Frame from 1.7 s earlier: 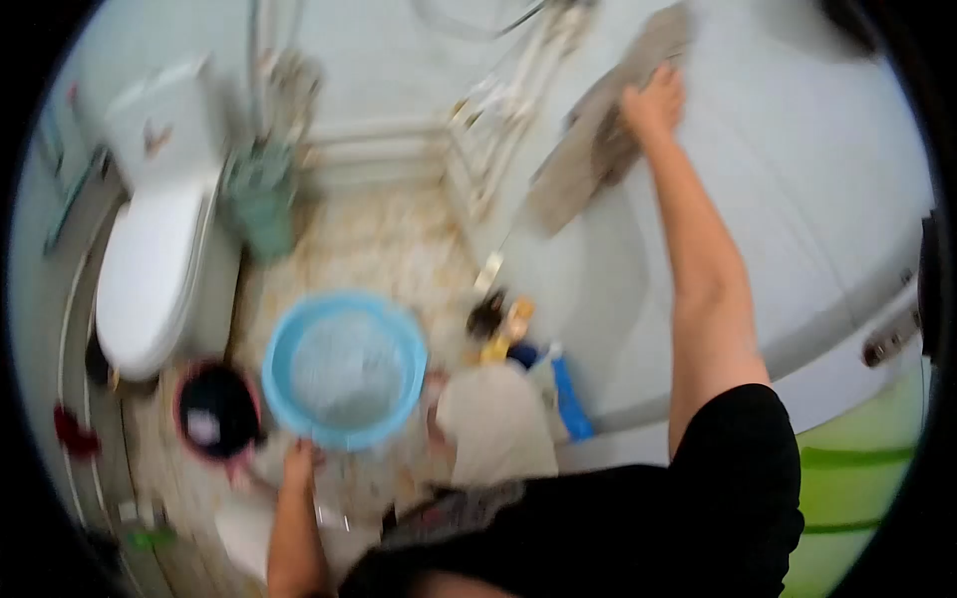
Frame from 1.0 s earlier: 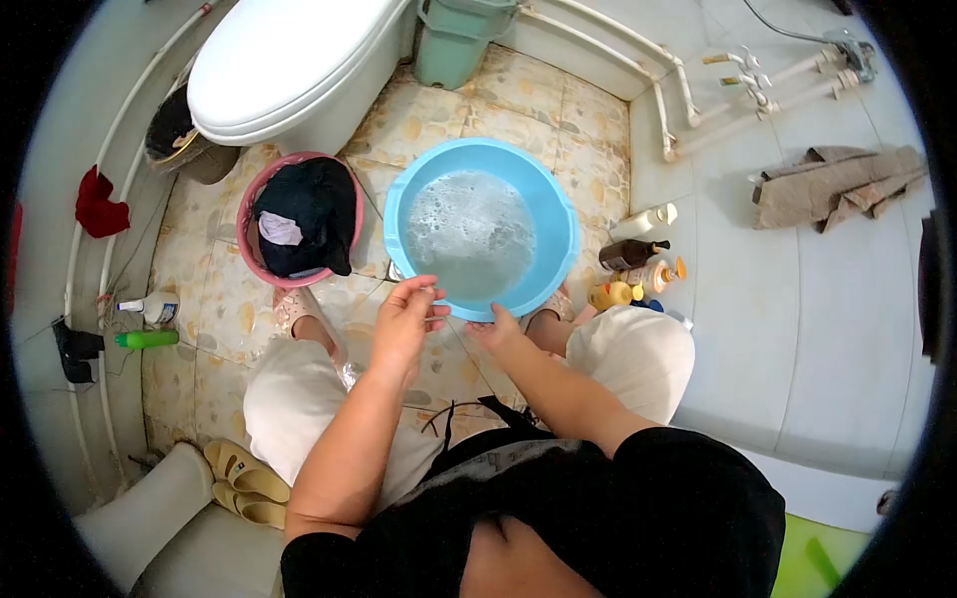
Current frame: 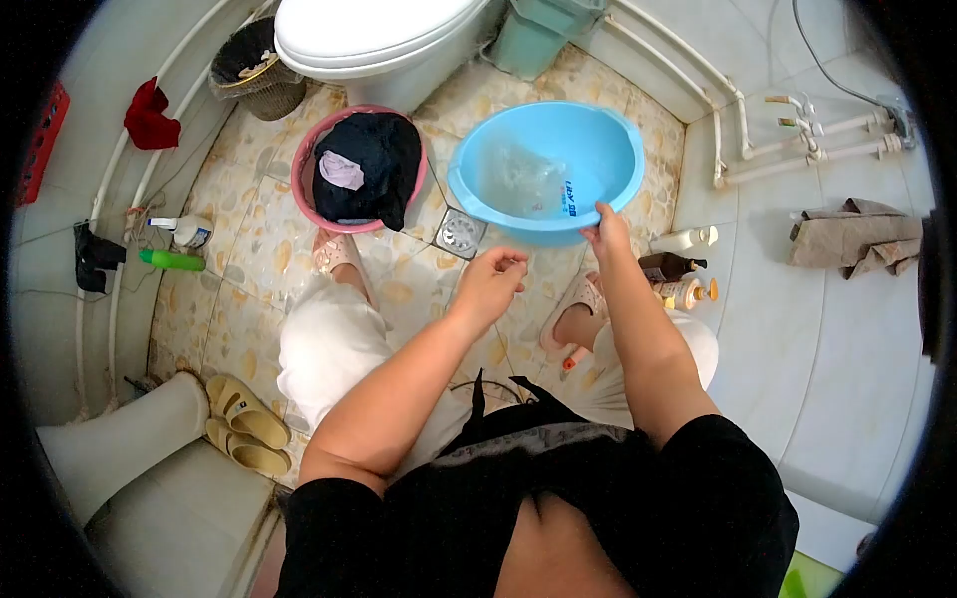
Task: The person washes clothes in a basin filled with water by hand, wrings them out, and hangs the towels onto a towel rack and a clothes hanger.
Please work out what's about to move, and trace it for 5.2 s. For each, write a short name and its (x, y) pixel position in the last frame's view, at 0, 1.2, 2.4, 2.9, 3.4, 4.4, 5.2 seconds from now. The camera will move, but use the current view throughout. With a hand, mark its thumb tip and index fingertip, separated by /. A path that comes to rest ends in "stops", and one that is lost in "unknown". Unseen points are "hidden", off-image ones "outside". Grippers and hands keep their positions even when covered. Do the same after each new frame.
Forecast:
light blue plastic basin: (546, 172) (556, 221) (544, 216) (544, 216) (544, 216) (556, 216) (544, 168)
left hand: (522, 266)/(525, 261) (522, 380)/(520, 370) (491, 318)/(489, 311) (498, 332)/(497, 329) (382, 265)/(376, 238) (490, 296)/(487, 272) (526, 308)/(519, 288)
right hand: (597, 203)/(592, 204) (591, 282)/(585, 285) (425, 287)/(426, 289) (399, 174)/(402, 173) (220, 15)/(218, 1) (555, 296)/(543, 306) (587, 144)/(584, 149)

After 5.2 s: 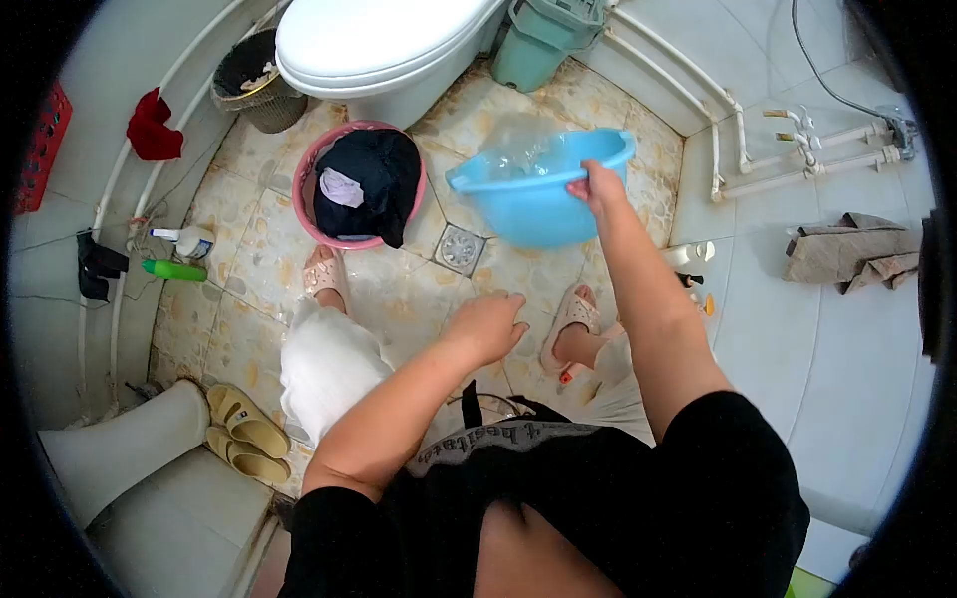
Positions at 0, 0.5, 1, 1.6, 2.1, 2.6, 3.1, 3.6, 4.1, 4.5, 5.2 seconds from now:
light blue plastic basin: (541, 185) (567, 244) (603, 236) outside (180, 52) outside (662, 181) (625, 211) (634, 180) stops
left hand: (520, 328)/(514, 308) (507, 338)/(504, 326) (496, 347)/(501, 338) (509, 343)/(515, 335) (501, 343)/(511, 328) (502, 347)/(512, 335) (499, 353)/(499, 339) (514, 355)/(516, 334) (527, 340)/(527, 321) (525, 326)/(523, 306) (531, 319)/(527, 300)
right hand: (584, 163)/(581, 168) (631, 251)/(628, 250) (671, 241)/(665, 236) unknown

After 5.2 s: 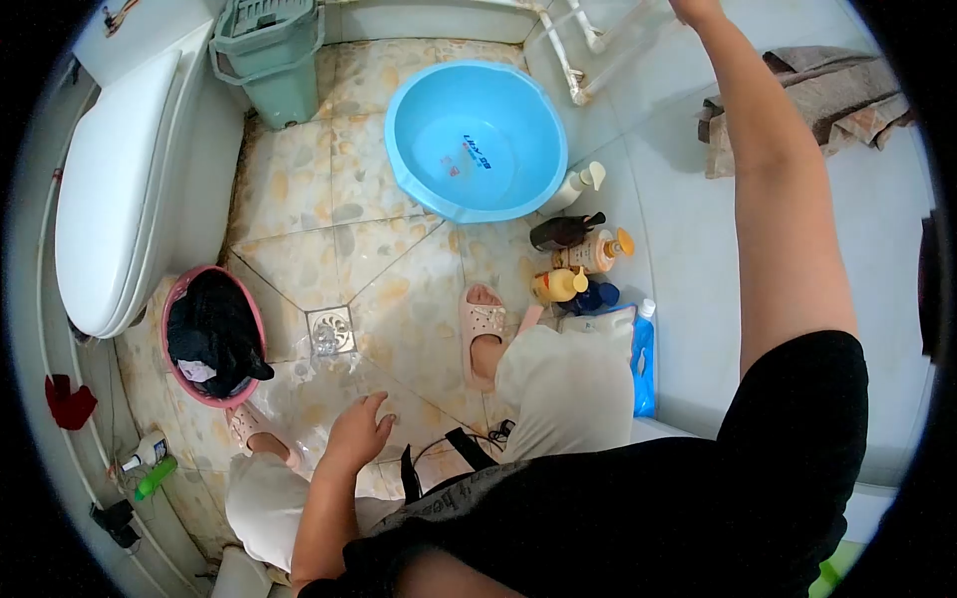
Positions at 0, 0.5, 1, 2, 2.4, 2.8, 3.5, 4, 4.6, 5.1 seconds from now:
white cloth: hidden hidden hidden hidden (176, 385) (176, 385) (176, 385) (175, 341) (94, 416) (300, 295)
bundle of dark clothes with a lilac piece: (214, 329) (214, 329) (214, 329) (221, 333) (218, 321) (217, 298) (225, 313) (231, 313) (216, 327) (220, 326)
red garment: hidden hidden hidden hidden (147, 417) (147, 417) (211, 387) (200, 378) stops
left hand: (391, 419)/(381, 395) (384, 435)/(375, 412) (384, 444)/(377, 419) (179, 358)/(181, 356) (202, 356)/(200, 352) (201, 344)/(185, 339) (187, 361)/(192, 361) (192, 338)/(201, 339) (82, 431)/(81, 408) (206, 385)/(207, 373)
right hand: outside (663, 27)/(669, 7) (430, 261)/(436, 250) (203, 311)/(227, 306) (208, 301)/(207, 315) (203, 303)/(203, 302) (223, 345)/(204, 294) (233, 347)/(214, 296) (223, 364)/(198, 317) (239, 322)/(231, 296)

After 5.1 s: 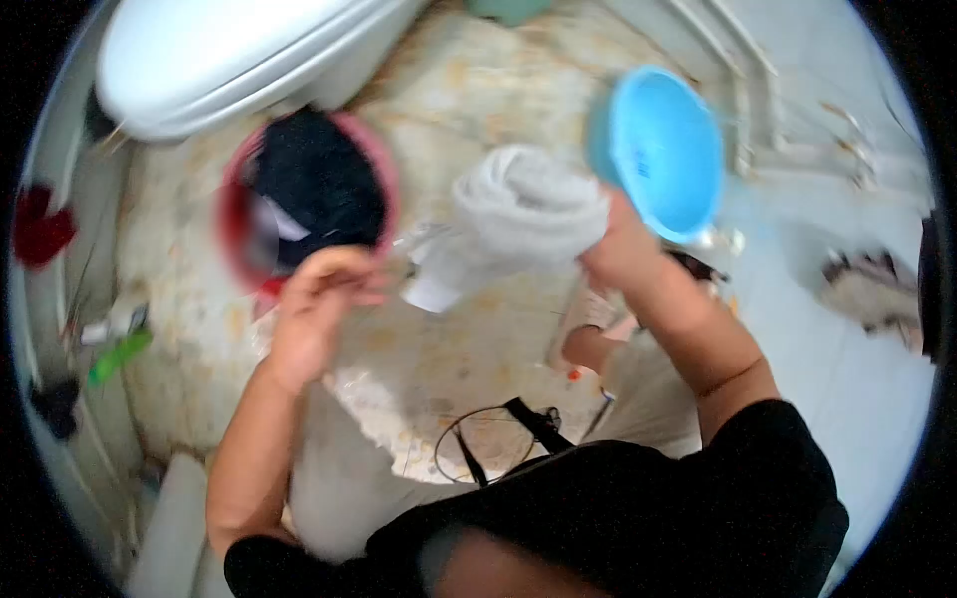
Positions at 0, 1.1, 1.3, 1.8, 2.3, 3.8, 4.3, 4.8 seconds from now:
white cloth: (516, 217) (640, 151) stops
blue-grey cloth: hidden hidden hidden (242, 355) (461, 417) (663, 203) (676, 198) (676, 198)
left hand: (353, 289)/(368, 272) (304, 273)/(301, 273) (295, 277)/(292, 275) (198, 407)/(191, 413) (678, 596)/outside outside/(589, 597) (456, 578)/(451, 571) (443, 500)/(441, 488)
right hand: (538, 233)/(528, 187) (382, 303)/(373, 289) (459, 346)/(450, 333) (530, 398)/(519, 381) (581, 503)/(521, 452) (770, 263)/(760, 252) (706, 305)/(702, 286) (519, 468)/(514, 450)

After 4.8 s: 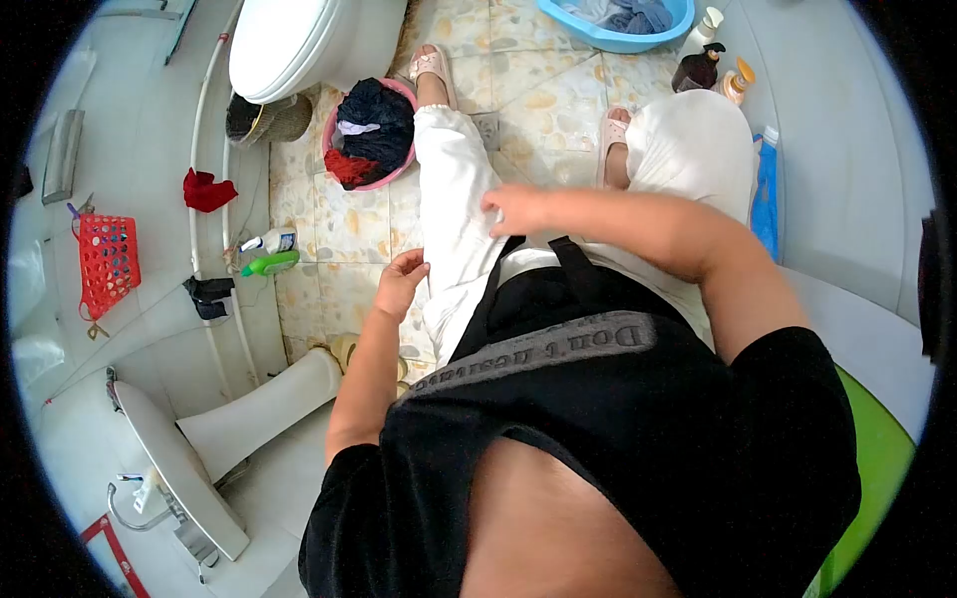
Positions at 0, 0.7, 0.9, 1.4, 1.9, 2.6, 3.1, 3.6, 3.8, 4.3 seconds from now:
left hand: (427, 264)/(429, 255) (429, 349)/(428, 349) (413, 280)/(418, 272) (544, 157)/(540, 146) (548, 169)/(549, 177) (532, 236)/(546, 221) (421, 235)/(430, 228) (425, 188)/(439, 179) (413, 217)/(422, 208) (347, 92)/(345, 83)
right hand: (492, 231)/(489, 217) (501, 294)/(499, 289) (509, 288)/(509, 287) (647, 103)/(637, 97) (612, 133)/(611, 141) (643, 133)/(642, 132) (481, 195)/(471, 185) (497, 207)/(491, 206) (509, 199)/(506, 200) (679, 15)/(673, 16)

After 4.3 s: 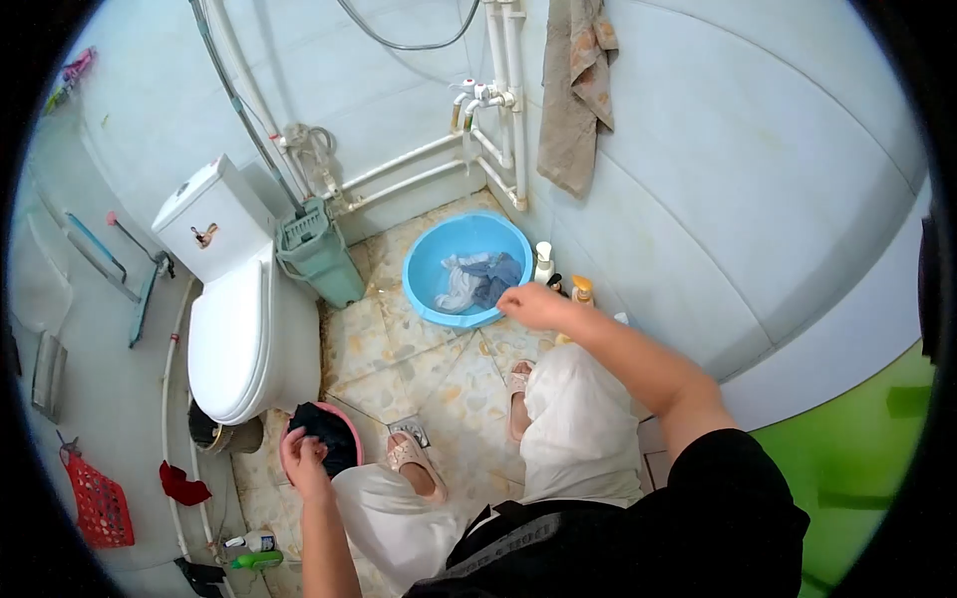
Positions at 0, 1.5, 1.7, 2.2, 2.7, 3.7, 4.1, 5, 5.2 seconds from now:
light blue plastic basin: (467, 269) (442, 283) (442, 283) (440, 282) (463, 275) stops
white cloth: (459, 284) (444, 305) (437, 301) (431, 285) (449, 275) (442, 282) (429, 272) (455, 258) (452, 260)
left hand: (305, 438)/(301, 430) (392, 303)/(379, 288) (392, 303)/(379, 290) (387, 300)/(375, 282) (414, 299)/(412, 301) (419, 285)/(400, 275) (427, 264)/(445, 262) (428, 297)/(429, 289) (428, 294)/(428, 289)
right hand: (501, 307)/(499, 307) (451, 284)/(461, 274) (442, 304)/(440, 281) (433, 278)/(436, 271) (514, 237)/(515, 220) (443, 272)/(442, 267) (429, 268)/(431, 264) (482, 268)/(486, 256) (466, 283)/(470, 280)

